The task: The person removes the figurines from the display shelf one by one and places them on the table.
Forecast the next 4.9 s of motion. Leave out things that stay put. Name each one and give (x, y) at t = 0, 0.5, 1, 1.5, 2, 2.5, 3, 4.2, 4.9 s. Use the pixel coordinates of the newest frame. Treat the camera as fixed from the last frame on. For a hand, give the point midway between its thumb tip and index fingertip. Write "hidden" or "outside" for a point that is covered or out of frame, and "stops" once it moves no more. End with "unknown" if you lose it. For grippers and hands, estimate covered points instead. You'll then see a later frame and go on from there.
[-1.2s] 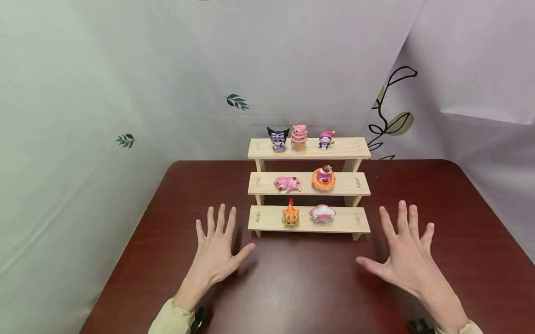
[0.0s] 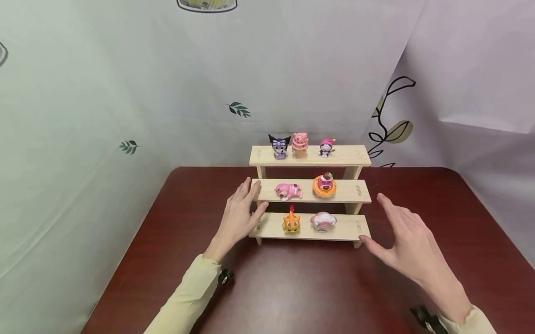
small figurine with magenta hat: (326, 148) (326, 148) (326, 148) (326, 148) (326, 148) (326, 150) (326, 149) (326, 154) (321, 163)
right hand: (371, 218) (358, 191) (350, 164) (339, 150) (330, 147) (325, 147) (323, 147) (322, 152) (318, 163)

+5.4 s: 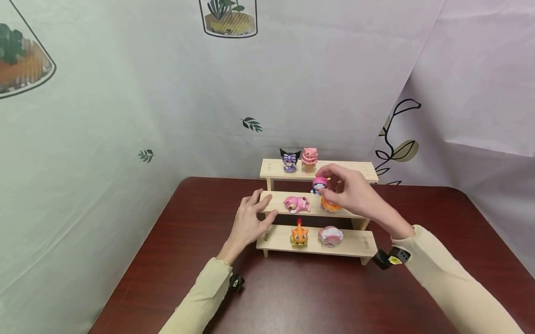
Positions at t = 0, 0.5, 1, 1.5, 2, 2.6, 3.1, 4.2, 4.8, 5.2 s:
small figurine with magenta hat: (320, 186) (308, 203) (299, 222) (288, 242) (278, 257) (269, 274) (263, 280) (256, 290) stops
right hand: (315, 187) (304, 206) (293, 224) (283, 244) (273, 261) (264, 279) (258, 285) (251, 296) (252, 299) (253, 301)

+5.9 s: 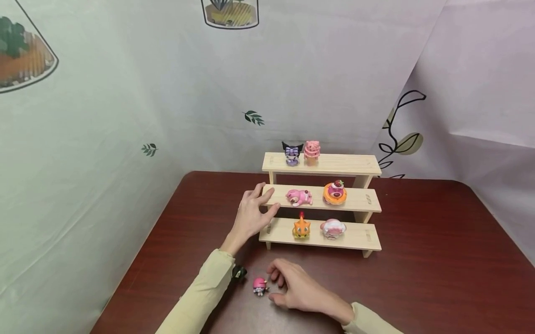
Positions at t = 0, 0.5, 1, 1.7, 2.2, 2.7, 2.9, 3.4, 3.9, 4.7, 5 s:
right hand: (265, 291) (297, 258) (323, 195) (324, 159) (319, 153) (316, 153) (313, 153) (310, 151) (310, 152) (312, 155) (313, 158)

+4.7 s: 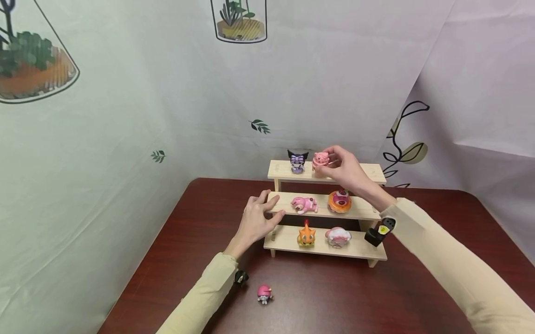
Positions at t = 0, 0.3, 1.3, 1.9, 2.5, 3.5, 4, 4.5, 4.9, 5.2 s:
pink ice cream cone figurine: (321, 163) (322, 165) (322, 186) (320, 206) (315, 224) (310, 249) (306, 263) (302, 274) (298, 282) (296, 285)
right hand: (317, 162) (318, 165) (318, 187) (316, 208) (310, 227) (305, 254) (303, 269) (299, 280) (293, 289) (291, 293)

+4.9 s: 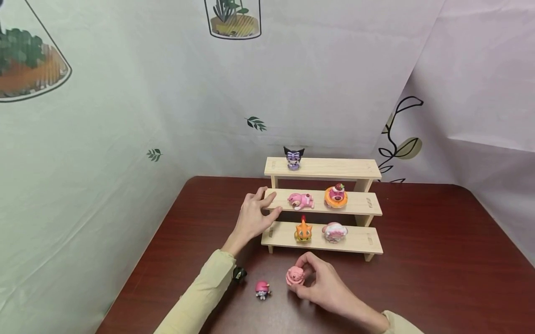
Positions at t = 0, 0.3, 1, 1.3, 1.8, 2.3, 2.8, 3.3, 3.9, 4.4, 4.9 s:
pink ice cream cone figurine: (295, 277) (292, 280) (289, 285) (288, 285) (286, 287) stops
right hand: (290, 285) (288, 289) (285, 293) (284, 293) (282, 296) (281, 295) (284, 296) (300, 274) (306, 221) (304, 194) (303, 172)

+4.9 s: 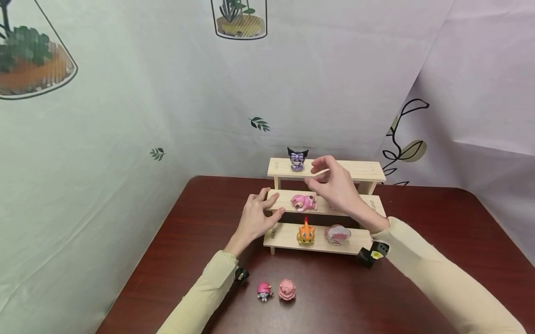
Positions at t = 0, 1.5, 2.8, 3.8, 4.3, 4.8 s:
purple figurine with black ears: (298, 160) (297, 160) (297, 161) (301, 172) (305, 183) (310, 190)
right hand: (307, 173) (297, 156) (295, 159) (298, 171) (302, 182) (307, 191)

